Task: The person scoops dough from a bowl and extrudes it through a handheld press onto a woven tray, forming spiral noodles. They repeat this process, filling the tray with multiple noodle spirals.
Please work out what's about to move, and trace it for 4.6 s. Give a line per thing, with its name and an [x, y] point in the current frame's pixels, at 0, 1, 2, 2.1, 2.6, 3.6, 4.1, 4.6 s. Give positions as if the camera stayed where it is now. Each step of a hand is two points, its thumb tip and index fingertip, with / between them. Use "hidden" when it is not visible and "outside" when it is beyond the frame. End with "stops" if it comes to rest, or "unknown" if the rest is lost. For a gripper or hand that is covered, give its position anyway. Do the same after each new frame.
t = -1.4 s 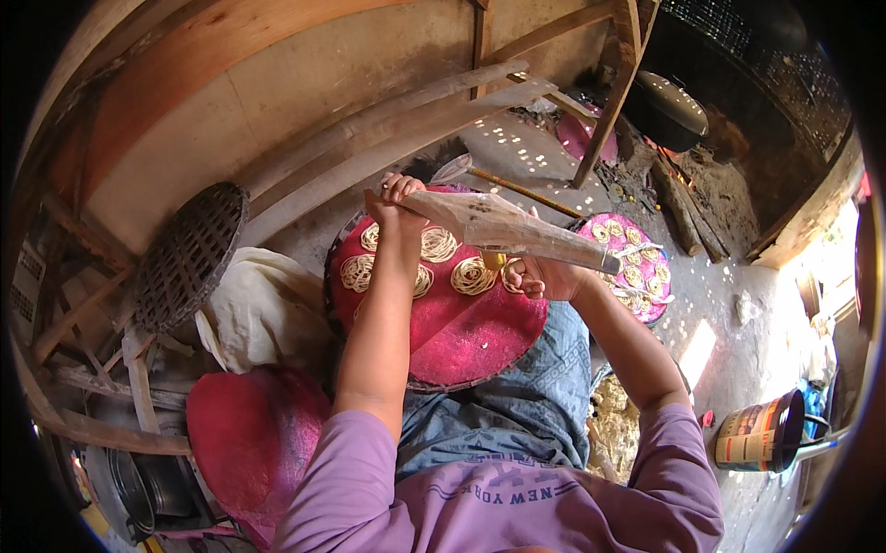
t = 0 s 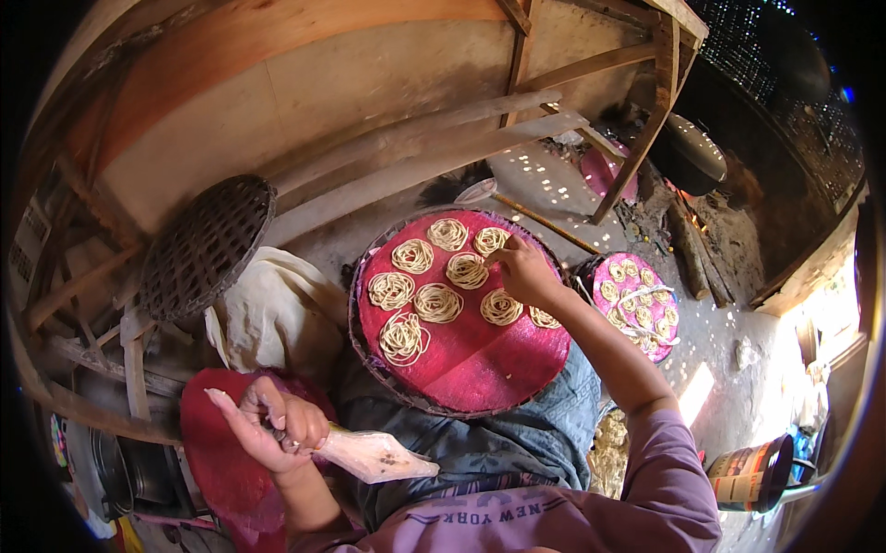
wooden press plunger with pale handle: [371, 455] [364, 467] [374, 469] [380, 465] [463, 463] [647, 432] [675, 440] [660, 477]
wooden press handle with brass barrel: [307, 445] [299, 445] [306, 448] [310, 446] [438, 425] [632, 453] [611, 477] [630, 383]
loose tangle of dough noodles: [403, 339] [403, 339] [422, 344] [425, 355] hidden hidden hidden hidden
left hand: [204, 392]/[270, 424] [226, 405]/[299, 439] [229, 403]/[300, 437] [231, 399]/[301, 430] [291, 391]/[409, 347] [629, 458]/[644, 439] [627, 484]/[611, 483] [637, 413]/[639, 404]
right hand: [503, 269]/[487, 265] [435, 313]/[415, 307] [433, 348]/[428, 331] [440, 364]/[435, 346] [655, 433]/[667, 422] [665, 470]/[635, 481] [668, 452]/[686, 405] [720, 464]/[719, 458]

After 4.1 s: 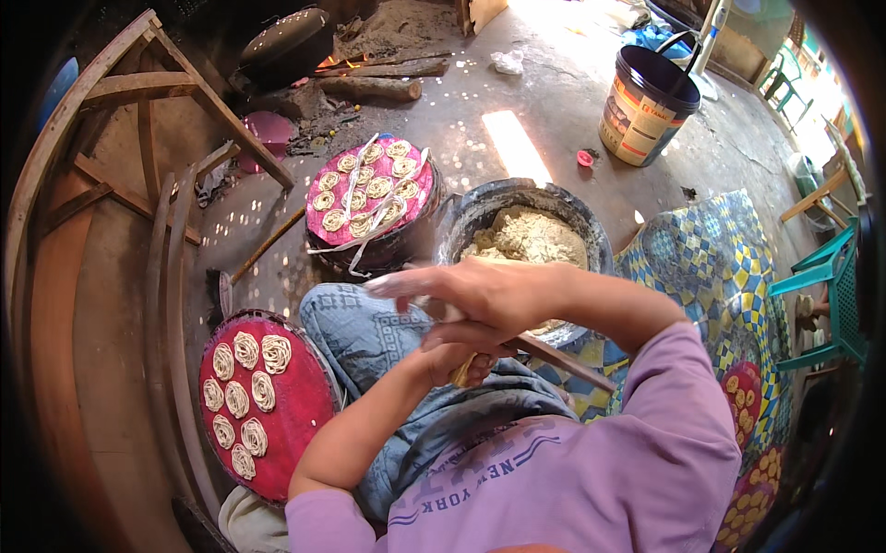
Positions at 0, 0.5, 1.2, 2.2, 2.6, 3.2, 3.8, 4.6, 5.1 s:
wooden press plunger with pale handle: [440, 304] [556, 247] [395, 288] [354, 293] [343, 209] [386, 208] [345, 220] [293, 236] [273, 250]
wooden press handle with brass barrel: [482, 355] [383, 290] [325, 221] [231, 200] [203, 253] [288, 206] [301, 172] [426, 229] [380, 181]
dough-covered wooden spatula: [542, 311] [542, 311] [533, 309] [443, 275] [426, 250] [433, 258] [507, 313] [515, 247] [490, 197]
left hand: [504, 339]/[493, 355] [423, 294]/[420, 280] [372, 239]/[360, 223] [229, 190]/[256, 198] [200, 225]/[220, 220] [308, 194]/[295, 185] [323, 170]/[304, 148] [419, 220]/[410, 210] [398, 178]/[390, 175]
right hand: [447, 324]/[402, 269] [587, 166]/[579, 163] [553, 312]/[552, 303] [519, 275]/[496, 258] [483, 285]/[473, 272] [482, 296]/[471, 280] [520, 321]/[520, 317] [572, 255]/[549, 254] [583, 211]/[555, 182]

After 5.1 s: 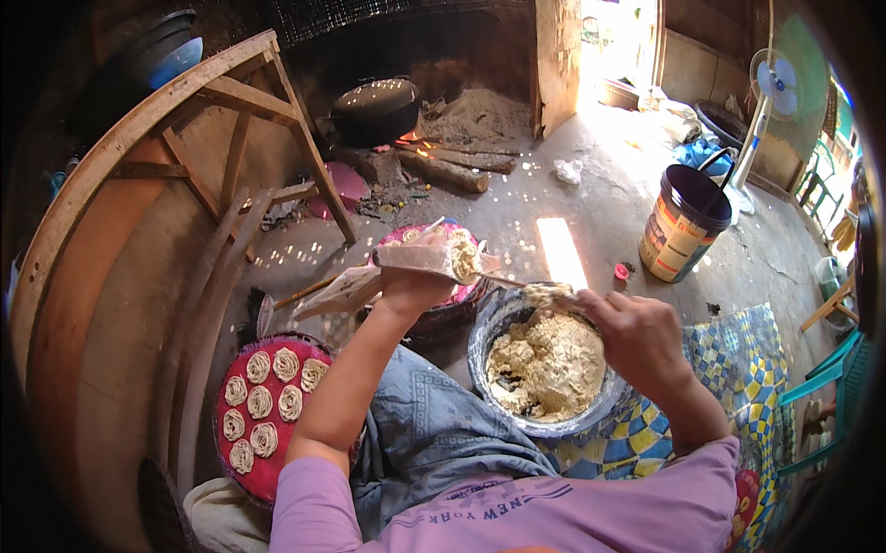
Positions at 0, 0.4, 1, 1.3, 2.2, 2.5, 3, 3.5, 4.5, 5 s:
wooden press plunger with pale handle: [349, 289] [387, 276] [362, 277] [370, 277] [420, 351] [336, 312] [284, 417] [211, 401] [196, 446] [225, 421]
wooden press handle with brass barrel: [450, 260] [509, 279] [461, 224] [469, 236] [260, 304] [308, 397] [329, 441] [242, 457] [224, 468] [247, 447]
dough-covered wooden spatula: [533, 289] [549, 292] [503, 271] [516, 264] [545, 390] [549, 415] stops
left hand: [464, 261]/[459, 258] [502, 276]/[491, 266] [474, 226]/[464, 222] [475, 232]/[465, 231] [292, 298]/[290, 293] [333, 400]/[314, 380] [364, 445]/[348, 410] [120, 428]/[132, 380] [146, 482]/[147, 463] [160, 457]/[164, 425]
right hand: [600, 310]/[583, 285] [585, 307]/[565, 286] [541, 323]/[534, 286] [535, 315]/[532, 297] [451, 299]/[384, 357] [347, 352]/[344, 296] [317, 457]/[293, 391] [256, 370]/[304, 439] [212, 433]/[268, 447] [241, 415]/[283, 434]

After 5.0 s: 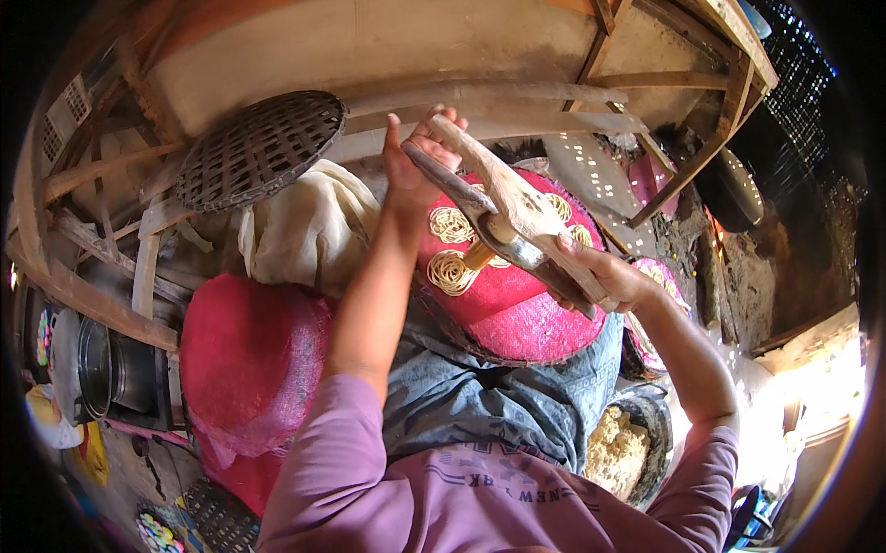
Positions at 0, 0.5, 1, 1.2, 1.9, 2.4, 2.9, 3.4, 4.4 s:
wooden press plunger with pale handle: [523, 205] [536, 212] [546, 208] [568, 219] [542, 212] [554, 225] [581, 243] [589, 242] [613, 251]
wooden press handle with brass barrel: [501, 239] [505, 238] [514, 225] [532, 237] [521, 245] [532, 262] [554, 266] [557, 259] [591, 273]
left hand: [386, 117]/[443, 114] [472, 207]/[475, 223] [459, 259]/[461, 244] [468, 223]/[466, 180] [395, 124]/[439, 126] [407, 125]/[447, 130] [511, 205]/[519, 219] [522, 241]/[514, 246] [514, 147]/[556, 163]
right hand: [565, 233]/[544, 280] [571, 253]/[545, 275] [579, 259]/[556, 265] [604, 273]/[576, 272] [589, 238]/[574, 297] [603, 247]/[593, 308] [621, 277]/[597, 307] [623, 284]/[600, 297] [652, 277]/[638, 333]

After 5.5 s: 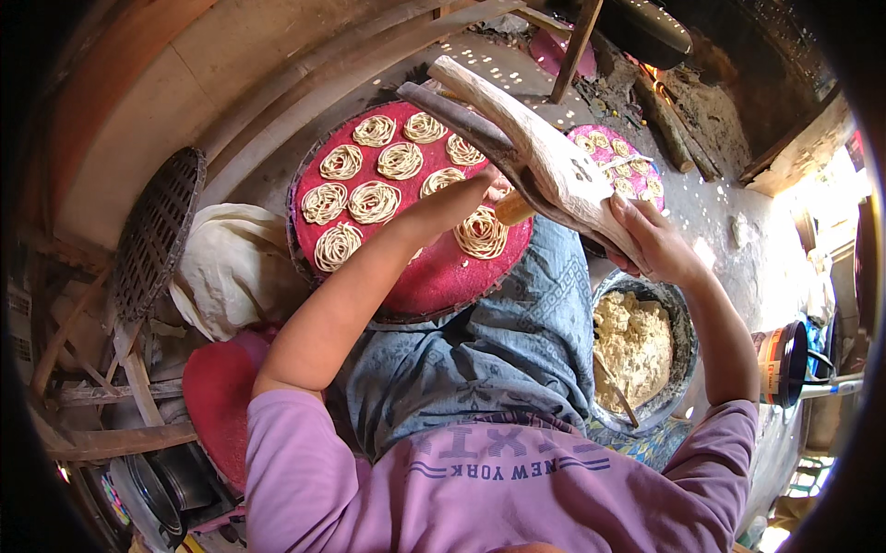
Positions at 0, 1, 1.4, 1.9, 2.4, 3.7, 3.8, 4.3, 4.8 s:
wooden press plunger with pale handle: [561, 166] [471, 197] [452, 200] [477, 200] [505, 196] [376, 411] [368, 407] [360, 380] [375, 364]
wooden press handle with brass barrel: [526, 194] [453, 242] [450, 247] [465, 239] [475, 231] [261, 417] [275, 427] [272, 390] [297, 373]
woven tray with red liner and noodle spirals: [411, 207] [411, 207] [411, 207] [411, 207] [411, 207] [411, 207] [411, 207] [423, 207] [435, 118]
left hand: [498, 165]/[516, 183] [273, 121]/[320, 126] [265, 173]/[299, 172] [293, 137]/[328, 149] [443, 196]/[461, 202] [390, 410]/[377, 373] [384, 420]/[371, 395] [367, 392]/[362, 370] [380, 370]/[375, 348]
right hand: [614, 198]/[608, 240] [538, 201]/[547, 270] [511, 193]/[551, 257] [535, 200]/[560, 252] [561, 212]/[559, 245] [451, 392]/[452, 371] [448, 343]/[438, 344] [503, 273]/[486, 260] [521, 173]/[508, 153]

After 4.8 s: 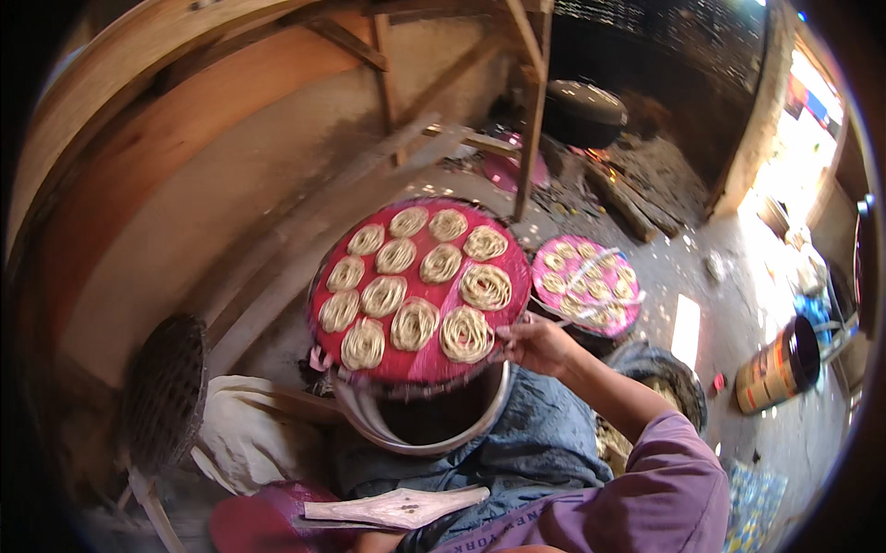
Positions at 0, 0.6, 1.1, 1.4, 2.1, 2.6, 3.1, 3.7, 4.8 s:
wooden press plunger with pale handle: [404, 507] [364, 491] [322, 507] [436, 365] [635, 187] [689, 199] [674, 236] [708, 223] [680, 226]
wooden press handle with brass barrel: [332, 524] [294, 527] [250, 528] [416, 399] [611, 217] [664, 235] [643, 247] [676, 262] [662, 232]
woven tray with red liner and noodle spirals: [418, 293] [353, 187] [351, 194] stops
dark woven bamboo tray: [165, 393] [165, 393] [165, 393] [165, 393] [169, 392] [170, 382] [279, 233] [430, 373] [434, 368]
left hand: [410, 512]/[402, 494] [404, 456]/[394, 434] [374, 460]/[360, 436] [308, 419]/[287, 396] [166, 398]/[162, 392] [186, 395]/[175, 371] [327, 412]/[303, 362] [466, 426]/[467, 384] [307, 552]/[280, 540]
right hand: [503, 328]/[489, 312] [373, 210]/[370, 204] [379, 292]/[373, 296] [498, 422]/[485, 395] [632, 298]/[618, 284] [664, 321]/[658, 316] [657, 339]/[647, 325] [675, 346]/[666, 328] [664, 274]/[644, 257]

